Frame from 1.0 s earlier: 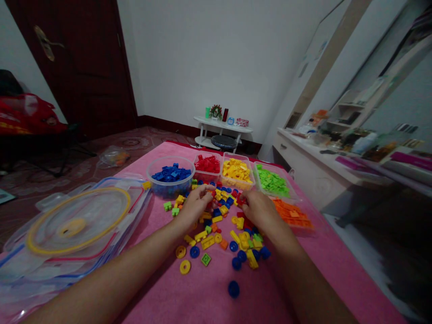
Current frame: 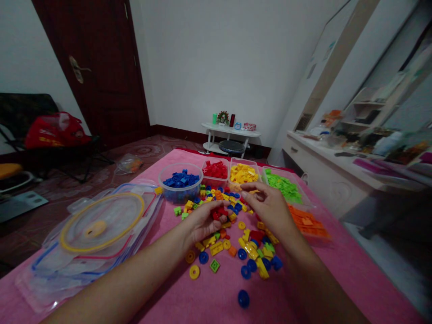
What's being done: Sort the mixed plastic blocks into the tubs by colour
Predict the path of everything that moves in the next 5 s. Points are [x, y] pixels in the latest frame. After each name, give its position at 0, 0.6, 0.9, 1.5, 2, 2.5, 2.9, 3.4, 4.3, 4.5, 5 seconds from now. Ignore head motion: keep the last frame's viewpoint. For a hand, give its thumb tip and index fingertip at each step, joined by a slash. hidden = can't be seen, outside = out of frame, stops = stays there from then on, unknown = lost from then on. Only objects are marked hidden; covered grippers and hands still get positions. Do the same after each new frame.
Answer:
handful of red blocks: [219, 213] [215, 161] hidden hidden hidden hidden hidden hidden hidden hidden hidden
pile of mixed blocks: [233, 234] [233, 234] [233, 234] [233, 234] [233, 234] [212, 224] [224, 215] [220, 236] [232, 224] [221, 223] [227, 224]
left hand: [224, 202]/[229, 204] [227, 144]/[225, 145] [239, 185]/[238, 187] [223, 209]/[226, 204] [180, 195]/[184, 190] [179, 192]/[181, 189] [179, 191]/[182, 188] [183, 193]/[194, 181] [223, 253]/[224, 216] [218, 202]/[221, 188] [214, 196]/[219, 194]
right hand: [243, 193]/[240, 189] [257, 189]/[253, 188] [255, 190]/[252, 188] [239, 200]/[234, 200] [210, 192]/[203, 187] [208, 192]/[212, 193] [165, 230]/[169, 218] [235, 209]/[236, 212] [239, 242]/[243, 215] [229, 217]/[230, 201] [227, 206]/[225, 201]

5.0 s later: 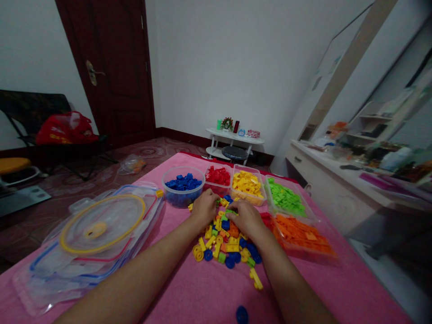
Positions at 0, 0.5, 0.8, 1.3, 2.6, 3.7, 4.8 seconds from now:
left hand: [216, 203]/[221, 201] [228, 221]/[228, 218] [227, 219]/[226, 218] [233, 198]/[227, 204] [237, 195]/[242, 190] [231, 218]/[235, 210] [219, 222]/[223, 225]
right hand: [229, 215]/[227, 210] [238, 210]/[232, 203] [235, 207]/[232, 199] [241, 196]/[238, 196] [234, 200]/[233, 200] unknown

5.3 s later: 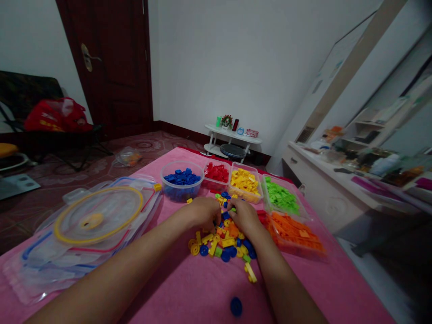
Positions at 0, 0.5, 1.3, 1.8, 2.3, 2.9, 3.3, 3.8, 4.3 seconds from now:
few green blocks: hidden hidden hidden [241, 193] [275, 184] hidden hidden hidden hidden
right hand: [232, 213]/[228, 210] [233, 204]/[229, 202] [231, 203]/[227, 200] [242, 196]/[242, 193] [270, 185]/[270, 180] [242, 209]/[240, 208] [242, 206]/[239, 202] [251, 232]/[239, 222] [244, 233]/[239, 226]

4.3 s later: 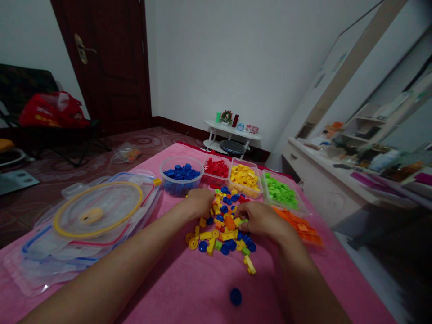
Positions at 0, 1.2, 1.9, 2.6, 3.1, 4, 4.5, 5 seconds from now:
small green blocks: hidden [237, 190] [257, 182] [299, 181] hidden hidden hidden hidden
bunch of green blocks: hidden hidden hidden hidden hidden hidden [221, 196] [261, 234]
left hand: [207, 217]/[209, 212] [241, 189]/[231, 198] [229, 210]/[231, 208] [229, 210]/[231, 209] [228, 208]/[230, 209] [215, 192]/[218, 187] stops
right hand: [244, 227]/[239, 221] [235, 195]/[233, 188] [259, 180]/[257, 174] [302, 175]/[303, 179] unknown

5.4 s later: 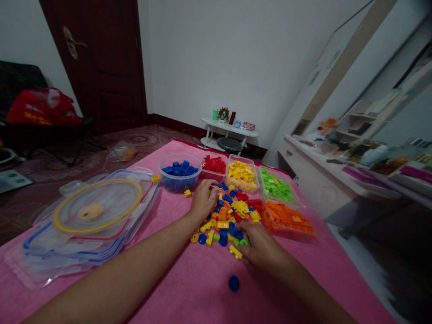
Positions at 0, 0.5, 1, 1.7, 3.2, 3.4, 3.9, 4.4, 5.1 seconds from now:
pile of mixed blocks: [227, 217] [225, 209] [226, 208] [222, 206] stops
bunch of green blocks: hidden hidden hidden [253, 225] hidden hidden [220, 208] [216, 211] [254, 191]
right hand: [238, 243]/[235, 235] [213, 239]/[208, 239] [241, 212]/[241, 206] [252, 228]/[253, 228] [233, 209]/[231, 213] [233, 213]/[233, 213] [224, 211]/[219, 209] [221, 213]/[214, 211] [256, 194]/[253, 190]

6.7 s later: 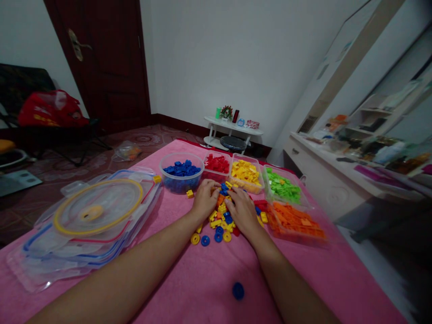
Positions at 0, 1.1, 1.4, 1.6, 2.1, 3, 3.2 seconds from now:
pile of mixed blocks: [223, 214] [226, 234] [221, 241] stops
left hand: [217, 190]/[221, 187] [221, 192]/[224, 194] [224, 195]/[222, 200] [221, 197]/[223, 197] [219, 212]/[225, 209] [206, 199]/[211, 196] [200, 202]/[207, 198]
right hand: [227, 200]/[227, 191] [231, 201]/[227, 199] [231, 200]/[227, 201] [236, 202]/[232, 199] [237, 208]/[230, 200] [221, 224]/[210, 217] [219, 227]/[212, 217]

